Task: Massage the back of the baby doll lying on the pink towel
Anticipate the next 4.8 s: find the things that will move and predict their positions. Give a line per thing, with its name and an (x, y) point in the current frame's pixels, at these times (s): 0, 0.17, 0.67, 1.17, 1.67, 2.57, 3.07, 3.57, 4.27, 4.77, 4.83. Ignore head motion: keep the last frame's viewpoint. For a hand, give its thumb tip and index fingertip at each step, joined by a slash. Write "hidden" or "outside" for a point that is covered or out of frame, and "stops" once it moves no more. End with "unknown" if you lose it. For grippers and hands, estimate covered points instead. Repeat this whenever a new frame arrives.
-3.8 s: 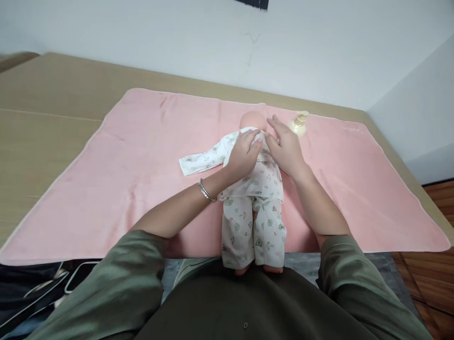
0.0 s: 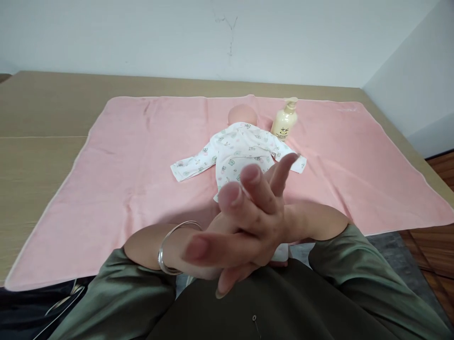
baby doll in white pajamas: (245, 166) (245, 166) (245, 166) (245, 166) (249, 181) stops

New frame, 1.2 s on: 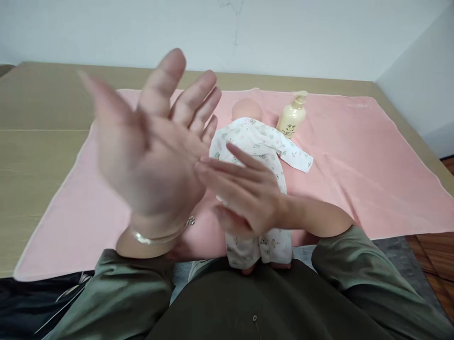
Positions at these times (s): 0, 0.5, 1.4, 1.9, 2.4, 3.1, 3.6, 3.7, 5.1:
baby doll in white pajamas: (254, 164) (252, 179) stops
left hand: (104, 77)/(196, 49) (235, 129)/(242, 124) (236, 135)/(242, 128) (238, 132)/(245, 128) (238, 136)/(247, 128) (245, 137)/(247, 128) (243, 132)/(248, 126) (245, 134)/(248, 127) (246, 143)/(249, 133)
right hand: (206, 207)/(182, 183) (240, 139)/(231, 131) (244, 144)/(240, 132) (244, 152)/(237, 139) (246, 139)/(240, 132) (250, 143)/(248, 128) (247, 146)/(243, 134) (249, 143)/(245, 132) (252, 137)/(252, 124)

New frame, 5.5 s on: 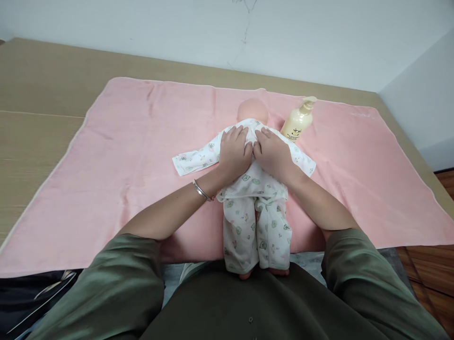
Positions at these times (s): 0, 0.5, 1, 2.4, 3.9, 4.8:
right hand: (258, 142)/(254, 136) (257, 140)/(256, 131) (259, 142)/(257, 145) (257, 139)/(259, 128) (257, 140)/(255, 127) (257, 140)/(255, 133)

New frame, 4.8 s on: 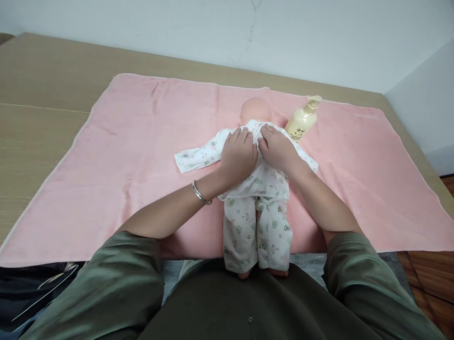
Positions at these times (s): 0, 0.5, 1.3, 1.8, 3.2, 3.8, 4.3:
left hand: (254, 144)/(253, 136) (252, 141)/(249, 132) (251, 142)/(252, 136) (249, 140)/(252, 132) (247, 142)/(250, 131) (279, 149)/(282, 154) (288, 86)/(298, 100)
right hand: (260, 139)/(257, 132) (258, 144)/(255, 135) (258, 139)/(259, 128) (257, 142)/(256, 128) (256, 142)/(254, 126) (304, 112)/(293, 103) (302, 104)/(296, 99)

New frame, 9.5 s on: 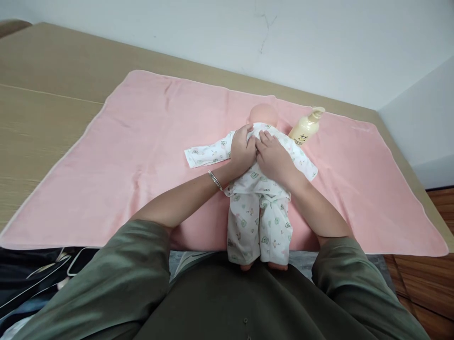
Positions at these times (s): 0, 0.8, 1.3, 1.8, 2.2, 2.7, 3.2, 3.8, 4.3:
left hand: (251, 138)/(255, 128) (252, 140)/(257, 132) (253, 141)/(257, 132) (253, 141)/(258, 132) (256, 141)/(259, 131) (262, 146)/(265, 138) (261, 149)/(264, 141) (260, 146)/(261, 142) (261, 143)/(263, 138)
right hand: (259, 151)/(256, 136) (260, 150)/(265, 134) (260, 145)/(266, 129) (260, 144)/(263, 129) (264, 141)/(268, 129) (267, 141)/(268, 130) (266, 140)/(268, 128) (267, 140)/(268, 132) (267, 139)/(266, 138)

